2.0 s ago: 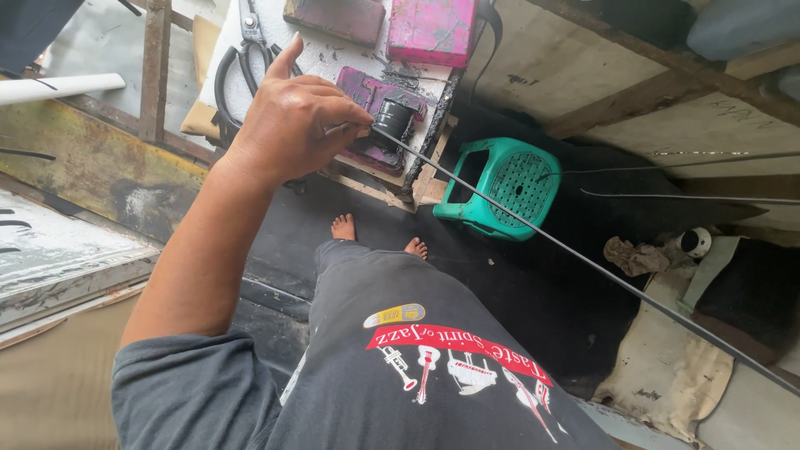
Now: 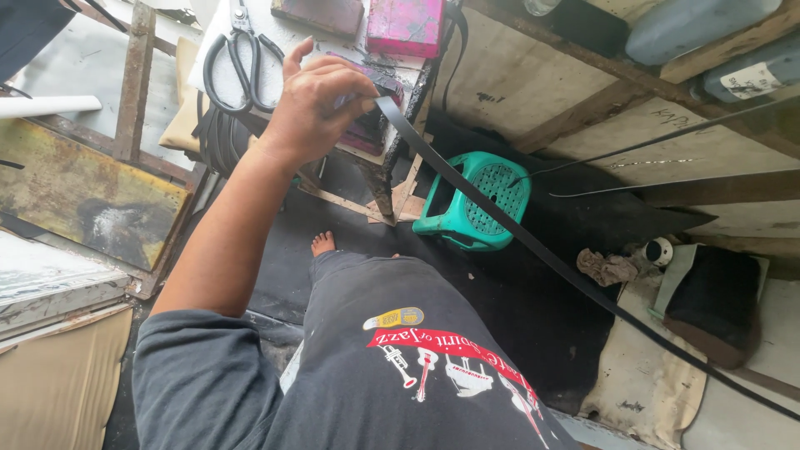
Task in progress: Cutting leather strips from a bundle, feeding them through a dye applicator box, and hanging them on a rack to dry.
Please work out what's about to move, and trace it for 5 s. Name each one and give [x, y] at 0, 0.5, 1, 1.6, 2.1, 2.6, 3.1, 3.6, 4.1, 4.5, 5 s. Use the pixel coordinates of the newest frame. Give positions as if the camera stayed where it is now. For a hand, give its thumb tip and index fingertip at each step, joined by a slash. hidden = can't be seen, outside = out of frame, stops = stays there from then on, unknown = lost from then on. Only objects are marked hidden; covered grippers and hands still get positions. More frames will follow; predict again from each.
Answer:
long black leather strip: [588, 290] [620, 330] [564, 346] [555, 379] outside outside outside outside outside outside outside
left hand: [376, 104]/[371, 98] [460, 82]/[454, 95] [624, 163]/[610, 168] outside outside outside outside outside outside outside unknown

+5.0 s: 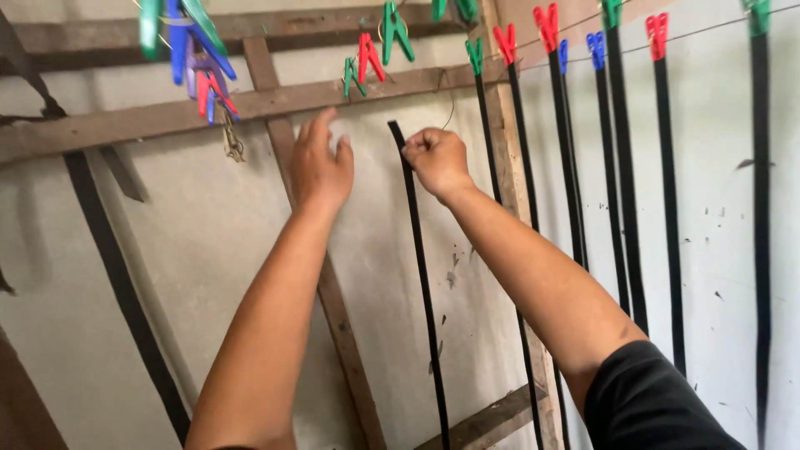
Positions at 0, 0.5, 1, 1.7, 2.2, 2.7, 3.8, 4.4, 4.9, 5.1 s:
long black leather strip: [428, 300] [415, 253] [420, 251] [413, 240] [420, 241] [409, 254] [388, 304] [412, 338] [412, 338] hidden
small green clothespin: [352, 77] [352, 77] [344, 65] [349, 66] [349, 70] [334, 66] [334, 66] [334, 66] hidden hidden
left hand: [343, 140]/[334, 113] [359, 94]/[329, 69] [325, 81]/[334, 48] [317, 83]/[334, 66] [331, 76]/[337, 58] [299, 92]/[313, 36] [295, 235]/[295, 187] outside/[358, 422] unknown
right hand: [410, 148]/[406, 144] [397, 119]/[394, 115] [399, 100]/[394, 102] [386, 89]/[389, 92] [379, 93]/[383, 99] [372, 107]/[362, 97] [348, 126]/[345, 111] [383, 234]/[389, 214] outside outside

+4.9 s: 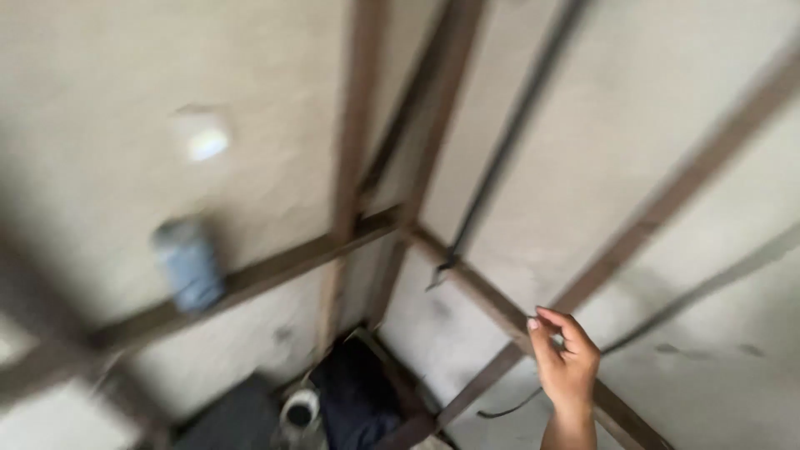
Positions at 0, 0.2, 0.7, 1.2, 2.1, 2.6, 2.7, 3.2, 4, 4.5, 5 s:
right hand: [535, 320]/[540, 310] [442, 336]/[444, 327] outside outside outside outside unknown

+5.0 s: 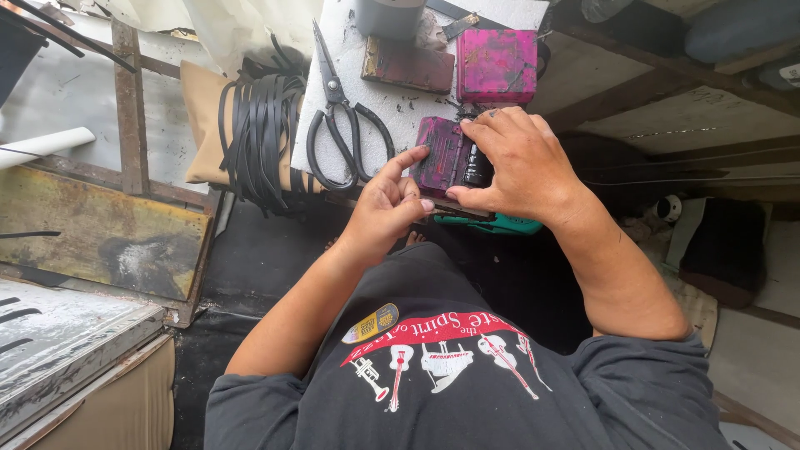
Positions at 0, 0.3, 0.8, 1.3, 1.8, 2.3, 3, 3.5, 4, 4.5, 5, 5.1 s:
stained pink applicator lid with guide arms: [445, 154] [446, 154] [462, 156] [459, 154] [457, 153] [461, 151] [501, 110] [463, 157] [481, 155] [500, 152] [452, 104] [406, 106]
left hand: [431, 204]/[424, 148] [424, 205]/[431, 147] [434, 201]/[466, 148] [427, 203]/[426, 98] [428, 199]/[422, 94] [426, 199]/[424, 98] [427, 195]/[425, 100] [444, 192]/[446, 93] [470, 185]/[480, 114] [491, 186]/[496, 110] [425, 115]/[429, 56] [373, 113]/[393, 68]
right hand: [454, 194]/[465, 128] [454, 194]/[467, 128] [461, 191]/[470, 129] [452, 200]/[465, 104] [450, 191]/[453, 109] [454, 186]/[455, 108] [522, 116]/[490, 69] [462, 188]/[467, 51] [465, 197]/[462, 2] [484, 200]/[487, 2] [550, 11]/[585, 41] [510, 42]/[505, 30]

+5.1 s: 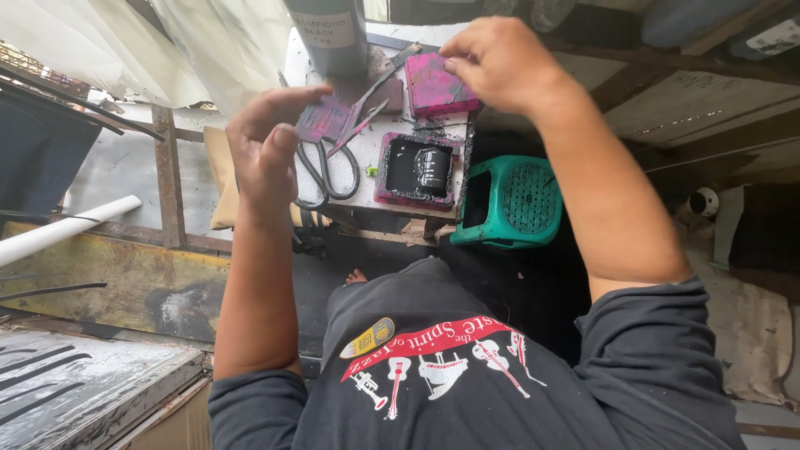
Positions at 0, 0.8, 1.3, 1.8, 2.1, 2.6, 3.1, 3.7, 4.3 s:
stained pink applicator lid with guide arms: [331, 120] [368, 134] [379, 124] [390, 125] [410, 135] [405, 139] [395, 137] [390, 137] [383, 132]
thin dye-stained stick: hidden [434, 119] [434, 118] [461, 118] [441, 121] [432, 133] [421, 147] [415, 149] [441, 149]
left hand: [291, 126]/[319, 92] [317, 118]/[350, 122] [331, 100]/[358, 126] [352, 88]/[373, 127] [383, 89]/[395, 136] [376, 97]/[379, 136] [366, 95]/[368, 135] [364, 95]/[368, 134] [348, 93]/[355, 127]
right hand: [446, 58]/[443, 50] [458, 126]/[460, 132] [459, 127]/[460, 126] [492, 122]/[480, 124] [471, 124]/[456, 124] [455, 121]/[447, 127] [445, 131]/[435, 137] [448, 126]/[434, 142] [461, 161]/[457, 160]

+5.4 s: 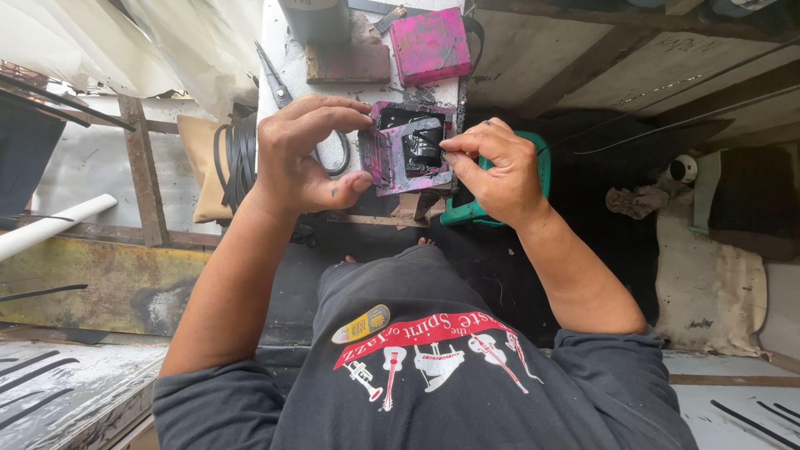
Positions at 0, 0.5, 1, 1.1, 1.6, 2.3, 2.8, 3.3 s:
stained pink applicator lid with guide arms: [390, 156] [388, 146] [350, 115] [348, 112] [355, 111] [357, 108] [357, 101] [363, 106]
thin dye-stained stick: [430, 144] [418, 143] [413, 171] [414, 175] [428, 117] [410, 127] [408, 148] [406, 179]
left hand: [384, 180]/[372, 122] [370, 164]/[364, 117] [290, 100]/[332, 108] [290, 96]/[332, 105] [299, 91]/[359, 121] [302, 89]/[366, 117] [299, 83]/[323, 107] [307, 85]/[336, 116]
right hand: [446, 151]/[443, 145] [441, 148]/[431, 146] [431, 184]/[422, 180] [441, 189]/[429, 187] [447, 130]/[441, 125] [425, 143]/[423, 138] [422, 164]/[421, 163] [429, 198]/[420, 193]

